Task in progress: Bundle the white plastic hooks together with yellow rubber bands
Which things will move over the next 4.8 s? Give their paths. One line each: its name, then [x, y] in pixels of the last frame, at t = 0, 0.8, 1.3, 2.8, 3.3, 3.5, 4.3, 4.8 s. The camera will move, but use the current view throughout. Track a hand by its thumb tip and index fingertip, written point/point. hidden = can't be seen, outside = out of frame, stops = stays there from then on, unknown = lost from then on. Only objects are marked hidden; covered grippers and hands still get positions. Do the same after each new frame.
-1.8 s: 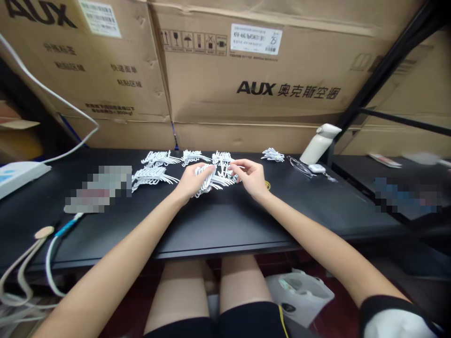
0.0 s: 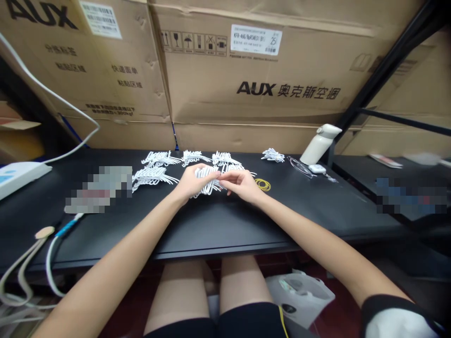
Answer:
left hand: [221, 172]/[215, 175] [222, 177]/[216, 175] [224, 177]/[218, 173] stops
right hand: [219, 183]/[217, 182] [217, 183]/[216, 189] [218, 180]/[217, 195] [215, 186]/[224, 201] stops

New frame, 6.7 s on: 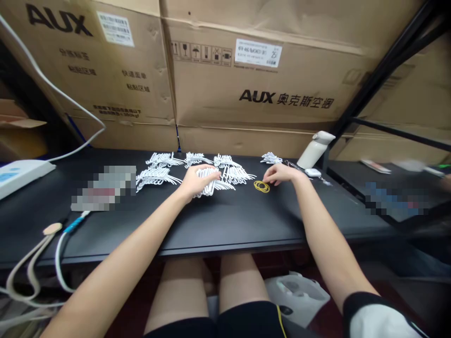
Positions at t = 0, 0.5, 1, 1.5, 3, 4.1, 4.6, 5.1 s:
bunch of white plastic hooks: [209, 183] [210, 182] [208, 180] [206, 180] [201, 177] [207, 181] [211, 182] [211, 182]
yellow rubber band: hidden [266, 186] [253, 172] [227, 173] [213, 185] [220, 170] [217, 179] [217, 180]
left hand: [222, 173]/[218, 173] [221, 172]/[217, 172] [219, 169]/[215, 169] [216, 167]/[213, 168] [205, 164]/[200, 164] [214, 163]/[210, 165] [219, 166]/[215, 167] [220, 168]/[217, 168]
right hand: [264, 183]/[265, 182] [269, 186]/[270, 185] [250, 164]/[255, 166] [233, 176]/[238, 170] [216, 188]/[215, 188] [228, 176]/[232, 170] [217, 186]/[220, 176] [220, 185]/[217, 176]

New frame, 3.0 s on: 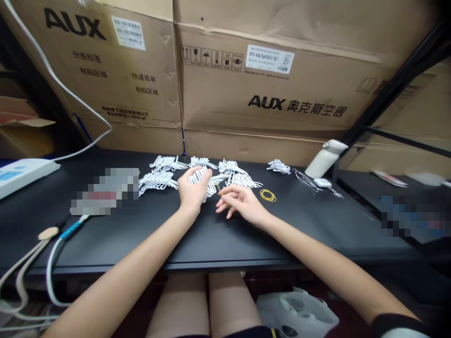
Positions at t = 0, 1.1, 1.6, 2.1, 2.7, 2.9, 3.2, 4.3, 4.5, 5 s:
bunch of white plastic hooks: [205, 183] [212, 188] [216, 189] [217, 190] [215, 188] [210, 186] stops
yellow rubber band: [218, 192] [227, 178] [223, 186] [222, 188] [222, 190] [217, 193] [217, 192] [219, 187] [222, 190] [222, 191]
left hand: [210, 170]/[205, 170] [220, 170]/[216, 171] [225, 173]/[221, 173] [226, 175]/[223, 175] [222, 171]/[218, 171] [218, 168]/[214, 168] [223, 172]/[218, 171] [212, 168]/[209, 171] [214, 168]/[210, 171] [217, 170]/[213, 173]
right hand: [221, 196]/[220, 196] [235, 184]/[239, 178] [223, 194]/[226, 183] [226, 194]/[222, 183] [223, 197]/[230, 191] [219, 203]/[227, 195] [218, 202]/[220, 197] [222, 194]/[223, 193] [225, 191]/[225, 191] [223, 195]/[224, 192]

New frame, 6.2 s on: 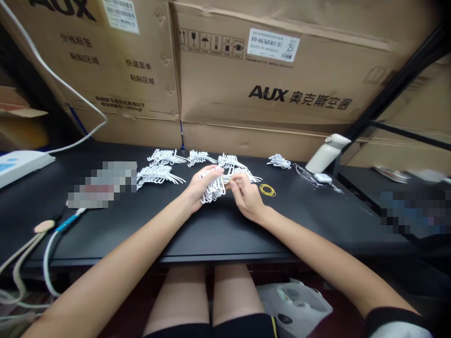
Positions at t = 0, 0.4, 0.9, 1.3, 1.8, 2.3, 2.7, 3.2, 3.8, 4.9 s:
yellow rubber band: [228, 181] [227, 181] [221, 188] [228, 191] [225, 186] [224, 188] [229, 194] [232, 195] [231, 195] [234, 184]
left hand: [224, 171]/[219, 168] [225, 176]/[219, 165] [218, 172]/[212, 164] [225, 177]/[219, 168] [221, 174]/[213, 170] [223, 175]/[216, 168] [225, 178]/[216, 171] [224, 179]/[220, 174] [224, 181]/[221, 173] [232, 185]/[228, 172]
right hand: [231, 185]/[229, 184] [230, 186]/[229, 186] [227, 195]/[224, 195] [238, 179]/[237, 181] [231, 192]/[231, 194] [229, 191]/[225, 191] [237, 181]/[235, 185] [242, 180]/[240, 184] [243, 187]/[239, 192] [242, 172]/[248, 181]

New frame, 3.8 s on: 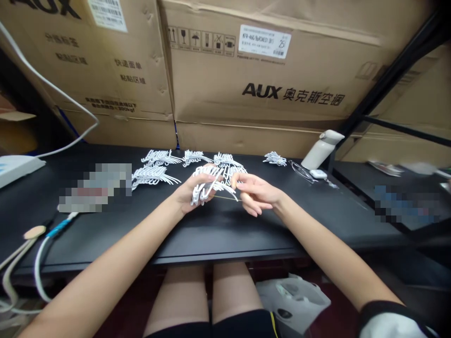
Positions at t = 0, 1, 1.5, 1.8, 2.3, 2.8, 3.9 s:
bunch of white plastic hooks: [207, 189] [216, 187] [219, 192] [217, 192] [219, 191] [223, 191] [223, 185]
yellow rubber band: [225, 194] [228, 184] [230, 181] [229, 180] [231, 184] [235, 185] hidden
left hand: [218, 181]/[215, 172] [226, 184]/[223, 172] [231, 193]/[229, 180] [229, 189]/[226, 177] [229, 189]/[226, 177] [233, 198]/[228, 181] [230, 202]/[224, 182]
right hand: [236, 186]/[233, 191] [236, 171]/[242, 179] [230, 174]/[236, 185] [232, 173]/[237, 183] [238, 170]/[239, 161] [248, 158]/[244, 167] [215, 190]/[213, 185]

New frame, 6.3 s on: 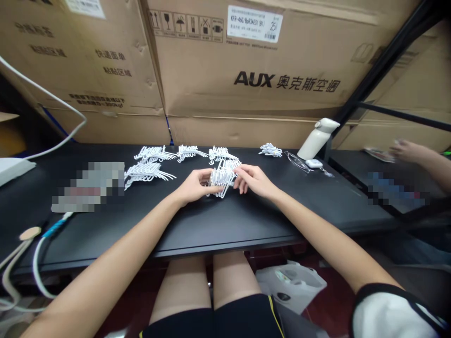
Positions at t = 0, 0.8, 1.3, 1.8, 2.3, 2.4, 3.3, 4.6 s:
bunch of white plastic hooks: [223, 181] [223, 174] [224, 175] [226, 175] [228, 175] [227, 176] [224, 176] [243, 146]
left hand: [226, 190]/[225, 177] [215, 170]/[226, 168] [228, 184]/[230, 175] [227, 185]/[230, 178] [224, 182]/[227, 179] [221, 182]/[226, 178] [226, 190]/[227, 175] [207, 159]/[211, 158]
right hand: [234, 168]/[233, 176] [226, 188]/[232, 172] [232, 180]/[232, 178] [236, 176]/[236, 179] [240, 168]/[241, 171] [238, 174]/[240, 175] [234, 184]/[232, 176] [255, 152]/[257, 152]

